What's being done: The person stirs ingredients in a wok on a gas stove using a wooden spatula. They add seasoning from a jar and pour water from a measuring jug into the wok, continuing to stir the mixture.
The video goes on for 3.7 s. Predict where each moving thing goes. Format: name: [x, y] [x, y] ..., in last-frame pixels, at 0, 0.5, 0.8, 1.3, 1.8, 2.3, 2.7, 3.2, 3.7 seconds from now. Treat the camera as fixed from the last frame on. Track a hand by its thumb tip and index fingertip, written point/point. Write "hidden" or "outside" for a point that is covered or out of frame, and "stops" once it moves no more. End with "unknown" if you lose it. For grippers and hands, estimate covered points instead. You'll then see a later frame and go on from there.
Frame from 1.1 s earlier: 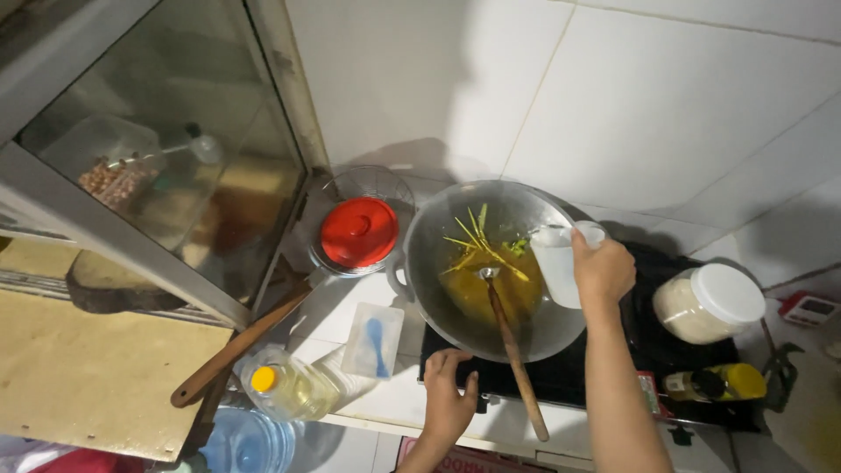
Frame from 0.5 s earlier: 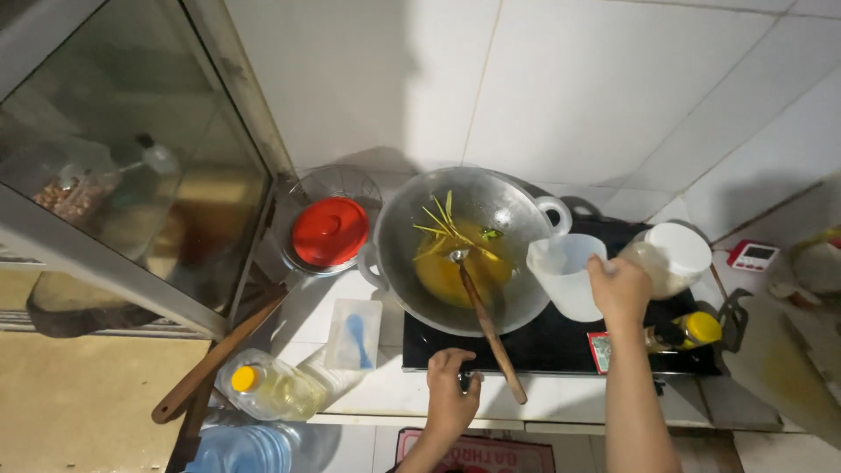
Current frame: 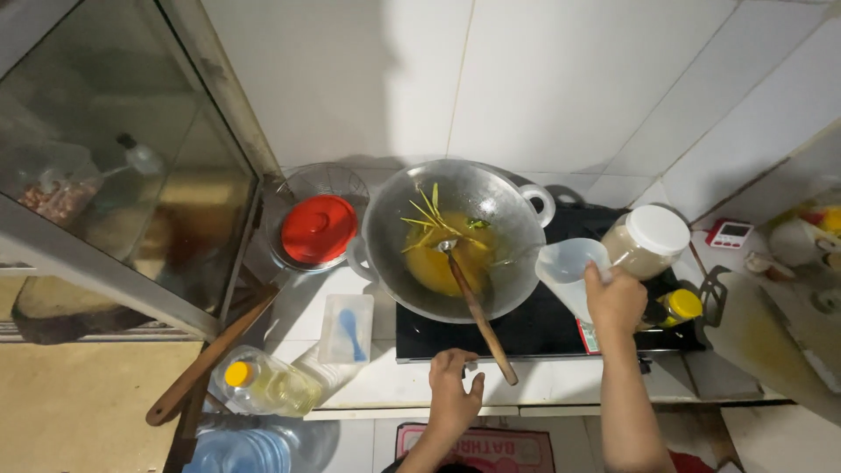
translucent plastic measuring jug: [574, 276] [568, 299] stops
wooden-handled spatula: [477, 310] [477, 310] [477, 310] [490, 280] [481, 293] [454, 256] [471, 289] [494, 281] [497, 306]
left hand: [479, 377]/[478, 358] [482, 381]/[480, 364] [477, 379]/[476, 365] [349, 300]/[348, 297] [351, 280]/[351, 279] [358, 280]/[356, 279] [358, 284]/[358, 282] [373, 312]/[371, 309] [368, 310]/[369, 312]
right hand: [590, 264]/[603, 286] [588, 315]/[571, 328] [575, 319]/[586, 320] [511, 329]/[516, 300] [505, 340]/[498, 311] [474, 301]/[472, 273] [505, 336]/[496, 305] [522, 335]/[518, 302] [594, 317]/[596, 324]

